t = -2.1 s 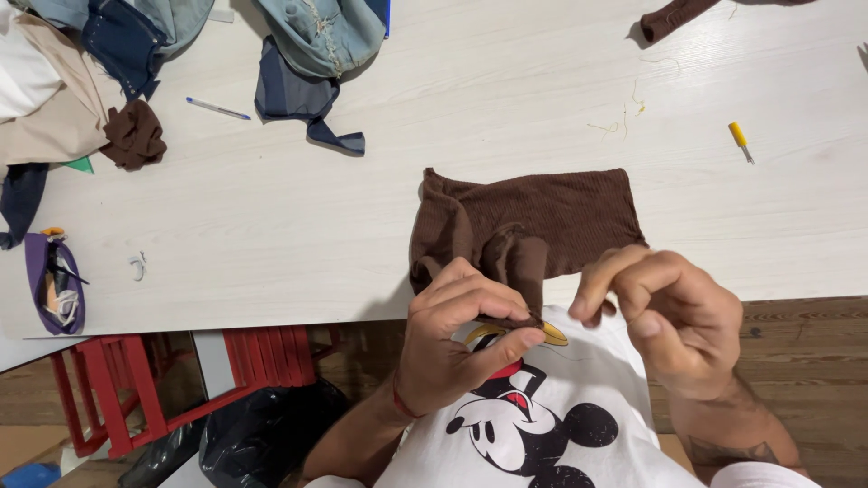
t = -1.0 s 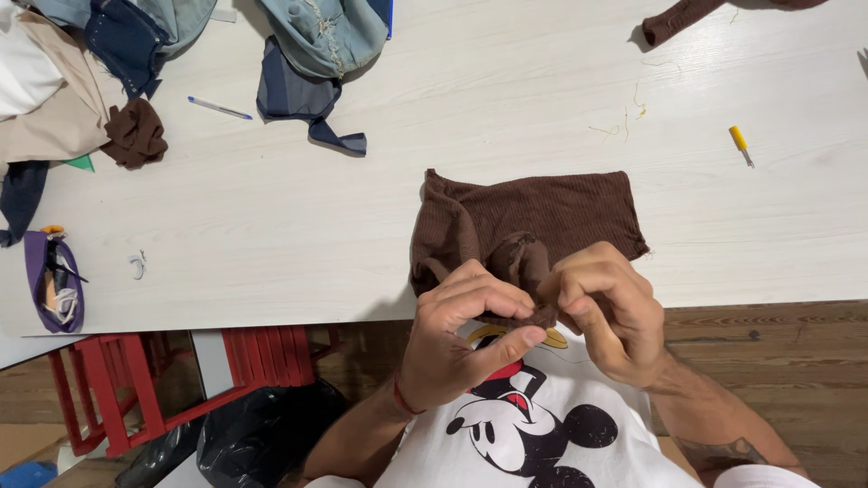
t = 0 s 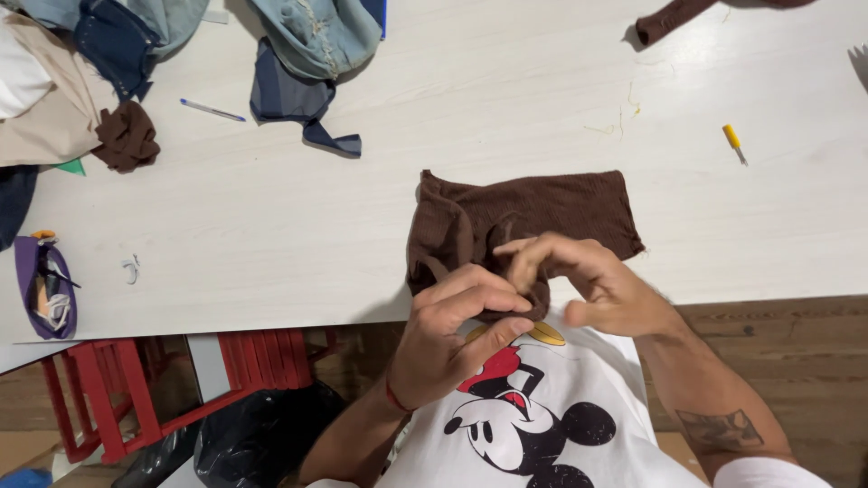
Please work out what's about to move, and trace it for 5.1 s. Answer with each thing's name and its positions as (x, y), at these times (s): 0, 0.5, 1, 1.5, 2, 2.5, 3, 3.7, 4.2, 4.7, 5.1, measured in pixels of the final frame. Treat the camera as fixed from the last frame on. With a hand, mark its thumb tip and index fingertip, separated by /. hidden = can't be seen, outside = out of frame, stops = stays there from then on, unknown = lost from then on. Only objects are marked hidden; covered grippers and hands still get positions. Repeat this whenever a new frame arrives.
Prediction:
brown ribbed fabric piece: (509, 225) (512, 240) (512, 237) (507, 232) (510, 230) (527, 229) (535, 229) (534, 224) (535, 222) (531, 225) (508, 222)
left hand: (530, 322)/(529, 307) (486, 312)/(476, 289) (527, 329)/(525, 312) (525, 333)/(532, 326) (542, 339)/(528, 329) (541, 324)/(533, 317) (551, 329)/(540, 320) (543, 319)/(531, 310) (547, 316)/(533, 306) (548, 306)/(533, 302) (525, 291)/(541, 279)
right hand: (571, 317)/(517, 285) (570, 314)/(576, 332) (555, 329)/(553, 334) (545, 322)/(549, 317) (552, 323)/(555, 321) (575, 309)/(576, 295) (564, 322)/(562, 319) (619, 284)/(607, 297) (556, 302)/(557, 291) (592, 231)/(594, 223) (568, 292)/(519, 203)

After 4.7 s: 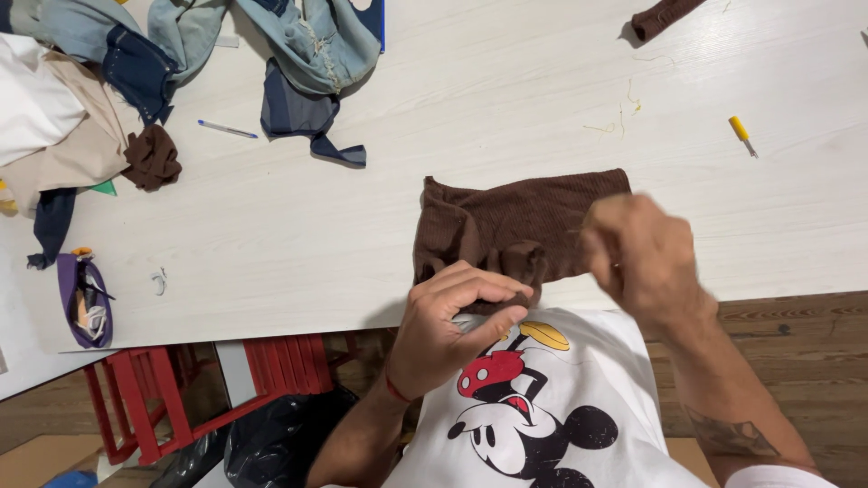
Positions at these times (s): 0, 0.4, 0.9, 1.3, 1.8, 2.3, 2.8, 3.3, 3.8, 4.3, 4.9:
brown ribbed fabric piece: (513, 230) (491, 228) (513, 239) (504, 250) (506, 241) (506, 247) (507, 248) (504, 246) (503, 236) stops
left hand: (531, 310)/(518, 306) (510, 296)/(526, 284) (464, 269)/(475, 274) (459, 283)/(477, 300) (514, 310)/(509, 291) (496, 317)/(503, 325) (492, 306)/(508, 336) (477, 308)/(496, 336) (504, 313)/(496, 315) (505, 324)/(510, 339) (506, 340)/(515, 344)
right hand: (582, 233)/(584, 225) (548, 295)/(501, 210) (576, 260)/(581, 288) (581, 275)/(580, 301) (539, 315)/(538, 315) (542, 311)/(551, 312) (547, 326)/(539, 348) (544, 335)/(550, 319) (534, 303)/(529, 306) (530, 335)/(534, 343) (523, 342)/(534, 329)

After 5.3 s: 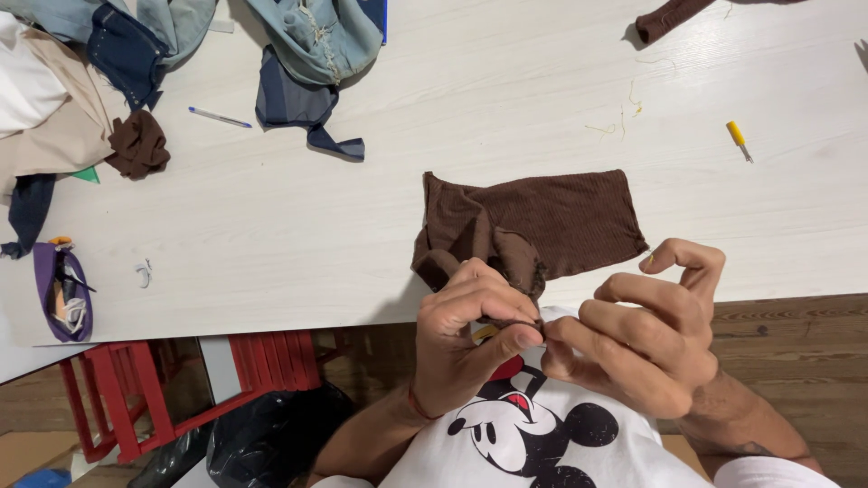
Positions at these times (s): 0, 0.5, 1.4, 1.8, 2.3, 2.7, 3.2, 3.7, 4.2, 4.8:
yellow thread: hidden hidden hidden hidden hidden (550, 240) (532, 239) hidden hidden hidden
left hand: (538, 335)/(531, 336) (544, 326)/(529, 327) (549, 331)/(521, 332) (551, 331)/(524, 338) (533, 291)/(520, 296) (494, 263)/(484, 269) (506, 248)/(501, 251) (519, 259)/(514, 266) (507, 263)/(501, 269) (464, 262)/(463, 269)
right hand: (556, 327)/(558, 326) (584, 290)/(592, 295) (543, 318)/(568, 303) (603, 268)/(596, 286) (587, 266)/(575, 281) (619, 217)/(606, 227) (563, 205)/(557, 202) (533, 262)/(542, 241) (554, 267)/(561, 256) (557, 256)/(564, 242)

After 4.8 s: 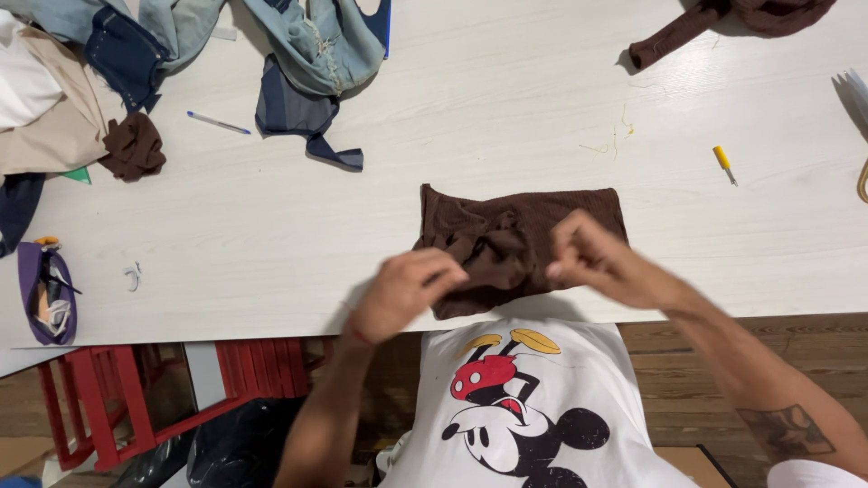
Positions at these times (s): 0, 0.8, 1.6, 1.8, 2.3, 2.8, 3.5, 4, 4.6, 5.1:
brown ribbed fabric piece: (515, 248) (513, 248) (514, 244) (509, 243) (511, 249) (495, 246) (495, 247) (499, 246) (498, 246) (492, 256)
left hand: (464, 273)/(462, 279) (420, 296)/(411, 304) (442, 240)/(451, 221) (473, 249)/(473, 214) (422, 240)/(430, 234) (318, 233)/(337, 250) (344, 248)/(350, 240) (386, 257)/(385, 242) (390, 239)/(420, 245) (408, 242)/(426, 254)
right hand: (554, 269)/(560, 255) (682, 214)/(653, 210) (610, 142)/(624, 89) (481, 270)/(467, 215) (589, 183)/(586, 208) (643, 203)/(649, 225) (596, 256)/(597, 231) (612, 244)/(599, 248) (548, 280)/(542, 268) (493, 299)/(497, 253)

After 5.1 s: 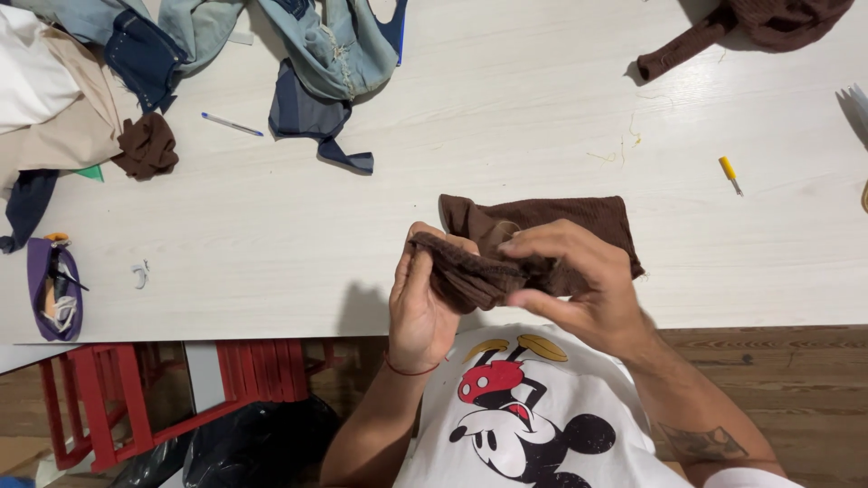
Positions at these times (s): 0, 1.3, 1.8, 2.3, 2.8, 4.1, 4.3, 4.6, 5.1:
brown ribbed fabric piece: (505, 258) (514, 252) (513, 254) (431, 255) (277, 338) (372, 256) (402, 255) (475, 257) (469, 257)
long dark thread: hidden hidden hidden hidden (714, 127) (630, 134) stops
left hand: (421, 242)/(438, 254) (483, 289)/(458, 298) (463, 319)/(427, 331) (327, 315)/(332, 330) (10, 422)/(50, 413) (415, 294)/(405, 296) (498, 290)/(493, 287) (480, 277)/(480, 247) (484, 276)/(486, 277)
right hand: (505, 300)/(510, 254) (598, 247)/(578, 230) (556, 306)/(599, 318) (691, 89)/(685, 123) (809, 45)/(824, 71) (650, 149)/(655, 75) (552, 302)/(517, 205) (551, 251)/(545, 262) (519, 277)/(513, 281)

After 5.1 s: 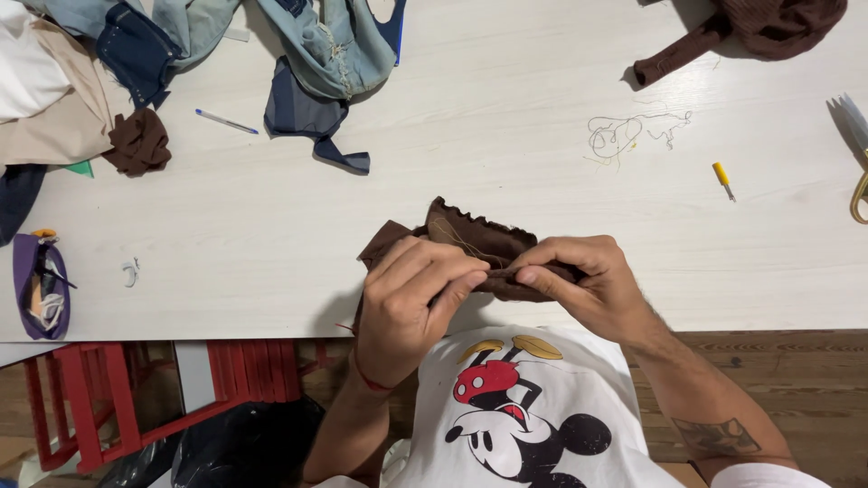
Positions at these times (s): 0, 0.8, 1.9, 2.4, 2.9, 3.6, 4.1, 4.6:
brown ribbed fabric piece: (468, 252) (461, 277) (454, 275) (441, 277) stops
left hand: (483, 270)/(485, 272) (486, 322)/(489, 327) (506, 322)/(515, 323) (517, 338)/(523, 335) (531, 343)/(530, 331) (529, 341)/(525, 331) (515, 318)/(497, 332) (483, 319)/(478, 323)
right hand: (517, 273)/(511, 277) (556, 313)/(554, 333) (557, 333)/(554, 338) (544, 340)/(565, 311) (558, 327)/(551, 322) (549, 327)/(547, 319) (570, 312)/(556, 311) (634, 257)/(626, 272)

